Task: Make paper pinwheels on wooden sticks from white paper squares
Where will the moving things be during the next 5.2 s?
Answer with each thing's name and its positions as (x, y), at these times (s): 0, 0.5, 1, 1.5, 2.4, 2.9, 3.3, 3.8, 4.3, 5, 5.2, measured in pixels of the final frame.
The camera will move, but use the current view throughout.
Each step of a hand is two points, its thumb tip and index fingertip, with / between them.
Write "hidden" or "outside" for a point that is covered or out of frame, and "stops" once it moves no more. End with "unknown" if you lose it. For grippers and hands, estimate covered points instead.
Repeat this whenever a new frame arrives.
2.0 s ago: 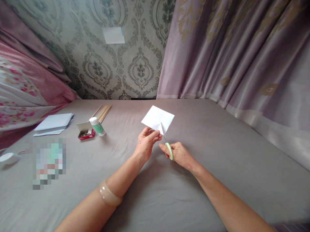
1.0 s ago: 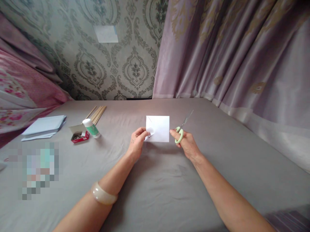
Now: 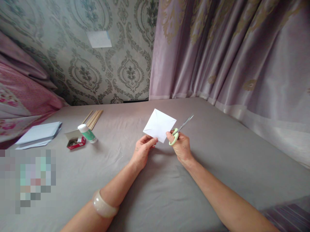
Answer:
white paper square: (159, 126) (157, 125) (144, 117) (145, 118) (147, 118) (146, 118) (146, 118) (146, 118) (151, 120) stops
scissors with light green handles: (179, 130) (178, 131) (158, 146) (157, 148) (157, 146) (158, 145) stops
left hand: (159, 138)/(157, 139) (156, 137)/(154, 138) (147, 130)/(143, 133) (148, 130)/(145, 131) (150, 130)/(146, 133) (149, 130)/(146, 132) (149, 130)/(146, 132) (150, 131)/(147, 133) stops
right hand: (166, 133)/(167, 137) (166, 132)/(167, 137) (152, 151)/(163, 160) (150, 153)/(162, 162) (150, 152)/(162, 161) (151, 151)/(163, 160) (152, 150)/(163, 158) (151, 151)/(163, 160) (152, 149)/(164, 157) stops

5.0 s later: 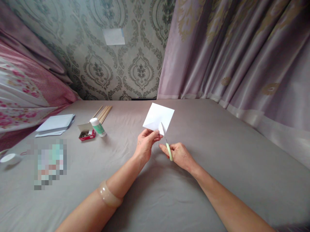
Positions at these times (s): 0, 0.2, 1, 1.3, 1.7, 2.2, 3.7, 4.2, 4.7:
white paper square: (159, 119) (159, 119) (155, 120) (157, 132) (159, 136) (159, 136) (160, 140) stops
scissors with light green handles: (167, 143) (167, 143) (171, 150) (200, 135) (202, 140) stops
green and white glue stick: (98, 128) (98, 128) (98, 128) (98, 128) (98, 128) (98, 128) (98, 128) (97, 127) (110, 120)
left hand: (161, 131)/(158, 131) (160, 131)/(157, 132) (155, 129)/(152, 133) (154, 136)/(153, 136) (153, 140)/(152, 137) (151, 138)/(151, 136) (149, 138)/(149, 139) unknown
right hand: (159, 147)/(171, 157) (159, 147)/(171, 157) (164, 158)/(174, 166) (192, 138)/(203, 146) (198, 145)/(206, 147) (197, 143)/(205, 149) (135, 129)/(132, 130) (97, 136)/(98, 126) (104, 125)/(109, 123)

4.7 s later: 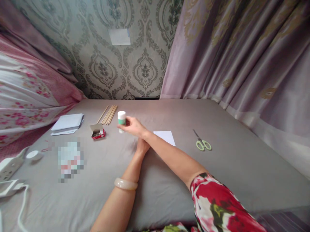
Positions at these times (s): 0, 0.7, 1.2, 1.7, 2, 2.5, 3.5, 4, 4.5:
green and white glue stick: (122, 122) (176, 128) (171, 128) (167, 131) stops
right hand: (116, 126)/(119, 124) (175, 130)/(175, 126) (169, 130)/(169, 124) (165, 133)/(162, 127) (165, 134)/(161, 127) (167, 134)/(161, 129) (164, 134)/(160, 128) stops

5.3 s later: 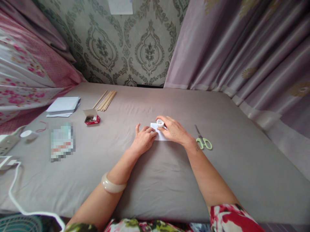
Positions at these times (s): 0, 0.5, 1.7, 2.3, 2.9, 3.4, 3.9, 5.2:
green and white glue stick: (160, 124) (169, 112) (187, 124) stops
left hand: (155, 136)/(158, 136) (153, 131)/(156, 131) (149, 135)/(155, 134) (145, 135)/(156, 132) (146, 134)/(155, 134) (155, 141)/(157, 143) (159, 139)/(160, 140) (159, 138)/(158, 140)
right hand: (159, 128)/(155, 122) (169, 113)/(175, 111) (181, 129)/(184, 127) (154, 140)/(155, 136) (157, 140)/(155, 141) (162, 143)/(160, 145) (165, 140)/(163, 141) (165, 140)/(161, 137)

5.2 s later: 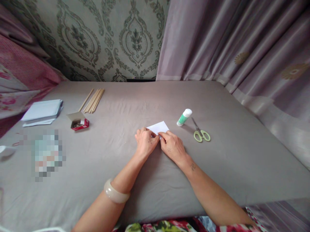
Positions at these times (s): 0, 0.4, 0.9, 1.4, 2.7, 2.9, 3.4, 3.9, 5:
green and white glue stick: (184, 117) (184, 117) (184, 117) (184, 117) (184, 117) (184, 117) (184, 117) (184, 119) (177, 119)
left hand: (156, 136)/(156, 138) (154, 135)/(153, 136) (147, 133)/(147, 135) (148, 135)/(148, 136) (157, 140)/(157, 140) stops
right hand: (162, 137)/(158, 135) (163, 137)/(158, 136) (163, 135)/(158, 134) (164, 135)/(158, 134) (168, 138)/(158, 133) (168, 138)/(160, 135) (182, 126)/(186, 125) (178, 121)/(180, 115) (175, 124)/(178, 119)

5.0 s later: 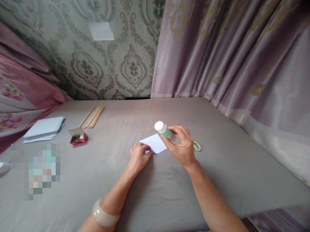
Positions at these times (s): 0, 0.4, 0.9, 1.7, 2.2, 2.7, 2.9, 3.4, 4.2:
green and white glue stick: (165, 131) (165, 131) (161, 135) (153, 138) (152, 138) (151, 138) (150, 138) (168, 135) (178, 137)
left hand: (151, 152)/(152, 152) (150, 153)/(152, 152) (151, 152)/(153, 152) (151, 152)/(153, 152) (151, 152)/(152, 152) (150, 152)/(152, 152) (151, 152)/(152, 152) (151, 150)/(152, 152) (152, 146)/(151, 148)
right hand: (165, 135)/(167, 130) (164, 135)/(165, 131) (159, 137)/(163, 132) (152, 141)/(150, 134) (152, 141)/(149, 136) (151, 142)/(148, 137) (151, 142)/(147, 137) (167, 132)/(171, 129) (177, 133)/(182, 132)

